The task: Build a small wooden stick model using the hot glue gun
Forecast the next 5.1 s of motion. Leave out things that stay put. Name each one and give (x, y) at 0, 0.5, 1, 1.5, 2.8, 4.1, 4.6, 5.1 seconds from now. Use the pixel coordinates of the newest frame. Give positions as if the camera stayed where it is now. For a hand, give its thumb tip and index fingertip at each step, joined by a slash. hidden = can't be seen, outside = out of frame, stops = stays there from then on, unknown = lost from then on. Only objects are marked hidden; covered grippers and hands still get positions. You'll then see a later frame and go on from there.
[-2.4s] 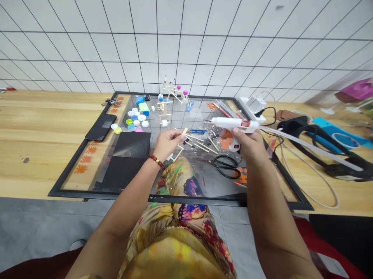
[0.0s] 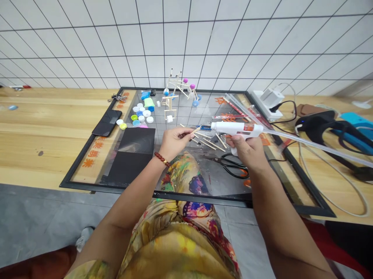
right hand: (232, 133)/(233, 145) (229, 138)/(230, 145) (230, 137)/(231, 146) (229, 137)/(230, 147) (228, 137)/(228, 143) (228, 139)/(228, 138) (228, 139)/(230, 138) (226, 139)/(227, 137)

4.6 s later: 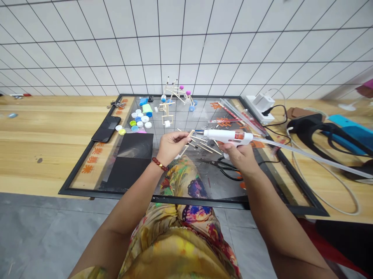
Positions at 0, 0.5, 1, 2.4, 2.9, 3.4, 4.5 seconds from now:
white hot glue gun: (230, 136) (229, 136) (230, 137) (256, 136) stops
wooden stick frame with white cap: (184, 146) (185, 147) (185, 147) (178, 142) (173, 138) (184, 149) (189, 154)
left hand: (193, 138)/(191, 136) (194, 139)/(191, 136) (194, 139)/(190, 136) (186, 130)/(181, 128) (179, 126)/(174, 125) (193, 138)/(190, 137) (200, 144)/(198, 141)
right hand: (222, 143)/(225, 142) (221, 143)/(222, 141) (222, 143)/(220, 142) (243, 139)/(249, 139) (209, 151)/(208, 151) (200, 140)/(198, 140) (204, 137)/(203, 138)

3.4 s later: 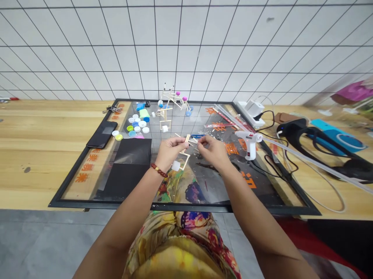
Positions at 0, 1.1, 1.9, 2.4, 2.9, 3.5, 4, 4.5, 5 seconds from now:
wooden stick frame with white cap: (183, 154) (188, 159) (188, 159) (189, 159) (188, 159) (188, 157) (188, 156) (190, 159) (190, 159)
left hand: (192, 144)/(189, 142) (199, 149)/(197, 146) (199, 150)/(197, 146) (199, 150)/(196, 146) (199, 150)/(196, 146) (196, 146)/(191, 144) (198, 148)/(193, 144) (200, 150)/(195, 147) (201, 151)/(196, 148)
right hand: (198, 145)/(196, 145) (203, 142)/(202, 143) (202, 143)/(199, 144) (202, 144)/(199, 144) (201, 143)/(198, 144) (199, 146)/(203, 129) (200, 143)/(201, 133) (201, 142)/(199, 141) (200, 142)/(198, 143)

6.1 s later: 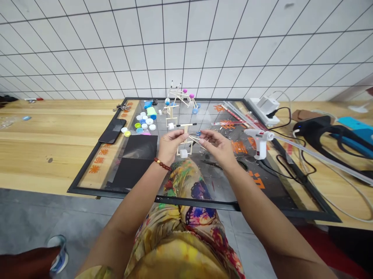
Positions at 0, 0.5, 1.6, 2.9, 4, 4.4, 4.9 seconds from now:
wooden stick frame with white cap: (185, 142) (188, 145) (191, 144) (200, 152) (196, 152) (196, 154) (194, 155)
short wooden stick with black tips: (186, 125) (192, 129) (192, 124) (207, 132) (205, 133) (205, 133) (202, 136)
left hand: (192, 134)/(187, 132) (194, 138)/(190, 135) (196, 138)/(194, 138) (207, 154)/(203, 151) (203, 143)/(201, 146) (202, 145)/(202, 144) (204, 143)/(203, 142)
right hand: (199, 140)/(200, 132) (192, 146)/(192, 144) (195, 144)/(195, 143) (204, 139)/(203, 142) (213, 134)/(211, 132) (208, 136)/(208, 135) (207, 137)/(206, 138)

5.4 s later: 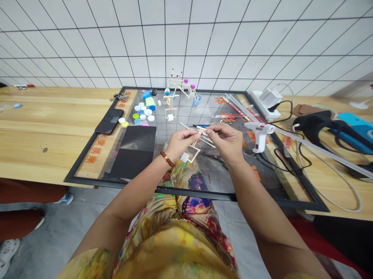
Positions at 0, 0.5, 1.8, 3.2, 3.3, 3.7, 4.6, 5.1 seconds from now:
wooden stick frame with white cap: (192, 147) (192, 147) (187, 138) (192, 145) (190, 143) (189, 142) (192, 149) (189, 140)
short wooden stick with black tips: (201, 129) (201, 129) (190, 118) (197, 125) (194, 122) (190, 120) (199, 128) (192, 122)
left hand: (204, 134)/(201, 138) (203, 135)/(201, 136) (192, 125)/(190, 126) (200, 132)/(196, 132) (197, 130)/(194, 130) (195, 128)/(191, 128) (202, 136)/(198, 136) (196, 129)/(192, 128)
right hand: (206, 131)/(205, 131) (206, 131)/(204, 133) (194, 135)/(194, 135) (204, 129)/(209, 116) (203, 129)/(205, 120) (197, 132)/(198, 127) (204, 129)/(202, 127) (200, 131)/(201, 124)

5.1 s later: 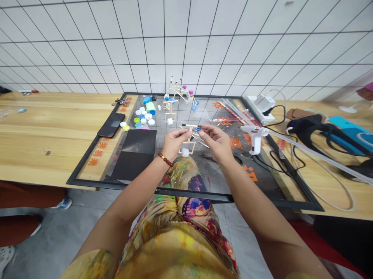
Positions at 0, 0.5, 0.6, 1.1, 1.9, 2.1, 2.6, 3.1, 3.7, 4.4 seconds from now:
wooden stick frame with white cap: (188, 143) (191, 147) (191, 147) (191, 148) (185, 144) (187, 147) (191, 151) (191, 151) (187, 146) (186, 137)
short wooden stick with black tips: (191, 126) (197, 129) (198, 129) (197, 129) (184, 123) (190, 127) (196, 131) (196, 131) (186, 128) (187, 120)
left hand: (195, 132)/(191, 131) (199, 136)/(197, 134) (199, 136)/(197, 135) (200, 137)/(197, 135) (189, 129)/(184, 130) (194, 133)/(189, 133) (201, 138)/(196, 139) (201, 138)/(195, 139) (191, 132)/(187, 134) (192, 129)/(194, 129)
right hand: (199, 134)/(199, 128) (204, 132)/(202, 130) (204, 131)/(202, 130) (204, 131)/(202, 132) (190, 140)/(191, 141) (197, 133)/(197, 131) (200, 131)/(198, 133) (202, 130)/(201, 129) (196, 134)/(196, 140) (198, 136)/(198, 136)

